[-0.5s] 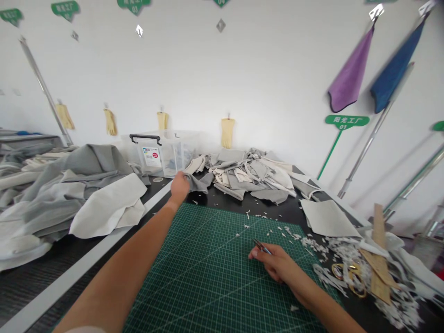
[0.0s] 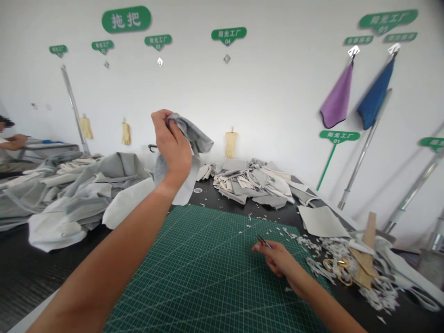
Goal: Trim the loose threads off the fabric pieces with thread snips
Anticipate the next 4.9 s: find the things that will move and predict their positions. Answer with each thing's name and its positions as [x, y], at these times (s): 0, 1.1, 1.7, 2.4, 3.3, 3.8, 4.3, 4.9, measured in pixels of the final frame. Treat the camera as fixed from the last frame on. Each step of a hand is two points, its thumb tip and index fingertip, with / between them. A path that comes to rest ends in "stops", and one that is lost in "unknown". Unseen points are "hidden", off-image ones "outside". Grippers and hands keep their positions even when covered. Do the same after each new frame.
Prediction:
thread snips: [264, 242] [271, 271] [272, 275] [271, 279] [280, 273] [288, 265] [293, 258] [290, 249]
light gray fabric piece: [186, 153] [240, 301] [244, 288] [245, 290] [246, 293] [254, 288] [253, 280] [255, 273]
left hand: [172, 121]/[178, 118] [252, 271]/[260, 266] [245, 252]/[248, 258] [246, 252]/[250, 260] [253, 263]/[252, 263] [251, 267]/[255, 256] [242, 250]/[245, 247] [245, 250]/[245, 252]
right hand: [257, 243]/[254, 251] [259, 275]/[261, 268] [259, 281]/[262, 254] [266, 277]/[262, 260] [271, 266]/[269, 269] [281, 260]/[277, 265] [285, 253]/[285, 265] [280, 249]/[281, 257]

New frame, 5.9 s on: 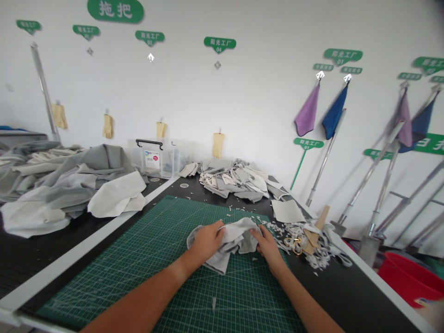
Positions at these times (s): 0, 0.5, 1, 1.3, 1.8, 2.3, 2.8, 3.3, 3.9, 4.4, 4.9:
left hand: [224, 229]/[223, 232] [224, 228]/[223, 231] [222, 229]/[223, 230] [223, 230]/[223, 230] [223, 232]/[223, 231] [225, 238]/[224, 233] [229, 244]/[227, 233] [227, 241]/[223, 235] [227, 241]/[223, 237] [223, 241]/[220, 235] [215, 239]/[214, 236]
right hand: [252, 229]/[254, 233] [256, 226]/[256, 229] [258, 225]/[257, 225] [259, 225]/[258, 228] [259, 223]/[261, 230] [259, 225]/[262, 235] stops

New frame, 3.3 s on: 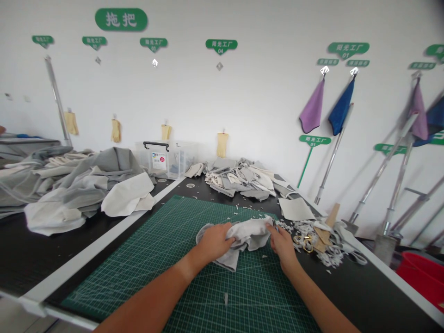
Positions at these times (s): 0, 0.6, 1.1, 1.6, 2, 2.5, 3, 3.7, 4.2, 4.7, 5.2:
thread snips: [275, 226] [275, 226] [277, 224] [276, 223] [277, 224] [274, 226] [272, 226] [272, 226] [272, 224] [283, 219] [338, 184]
light gray fabric piece: [240, 239] [240, 237] [239, 239] [238, 237] [239, 234] [239, 234] [239, 234] [238, 234] [238, 234] [237, 225] [250, 212]
left hand: [236, 239]/[231, 233] [236, 238]/[231, 234] [232, 238]/[228, 233] [224, 237]/[223, 234] [220, 231]/[219, 227] [219, 228]/[218, 226] [220, 227]/[218, 226] [220, 227]/[218, 226] [219, 226]/[218, 226] [212, 207]/[217, 205] [208, 163]/[212, 161]
right hand: [267, 224]/[272, 234] [266, 224]/[272, 234] [268, 222]/[273, 233] [268, 223]/[274, 233] [267, 224]/[273, 234] [265, 225]/[270, 235] [265, 226]/[267, 234] [264, 225]/[267, 234] [265, 225]/[268, 234] [271, 215]/[276, 225] [313, 180]/[332, 201]

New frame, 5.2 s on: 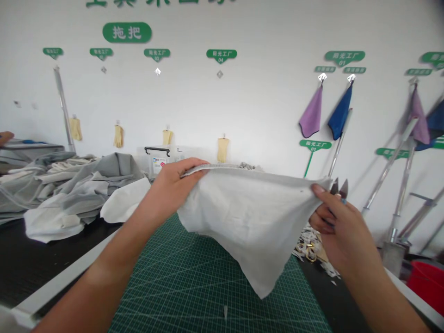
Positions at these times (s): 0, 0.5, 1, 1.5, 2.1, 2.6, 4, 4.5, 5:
thread snips: [339, 191] [279, 210] [263, 236] [264, 233] [270, 234] [270, 233] [271, 236] [268, 236] [267, 237]
light gray fabric piece: [250, 220] [222, 262] [227, 271] [227, 277] [229, 283] [229, 288] [232, 292] stops
left hand: [207, 170]/[211, 167] [200, 196]/[201, 200] [254, 226]/[251, 219] [251, 236]/[250, 236] [254, 235]/[255, 231] [255, 231]/[255, 232] stops
right hand: [314, 188]/[333, 209] [268, 211]/[281, 225] [253, 232]/[261, 243] [257, 235]/[264, 244] [259, 233]/[263, 239] [260, 235]/[261, 236] [262, 233]/[262, 235] [261, 234]/[259, 236] [260, 234]/[260, 241]

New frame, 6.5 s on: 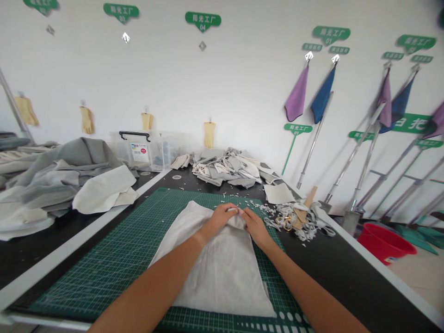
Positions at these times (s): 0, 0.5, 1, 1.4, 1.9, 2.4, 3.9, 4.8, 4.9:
thread snips: [246, 214] [245, 214] [246, 213] [248, 214] [258, 211] [260, 212] [222, 214] stops
left hand: [238, 210]/[241, 211] [238, 210]/[240, 212] [239, 210]/[240, 212] [238, 209]/[240, 210] [216, 214]/[218, 213] [193, 200]/[194, 202] [209, 209]/[211, 212] stops
right hand: [242, 211]/[244, 221] [242, 212]/[245, 221] [244, 209]/[245, 220] [241, 213]/[244, 219] [253, 211]/[254, 217] [255, 212]/[256, 218] [216, 211]/[215, 215] stops

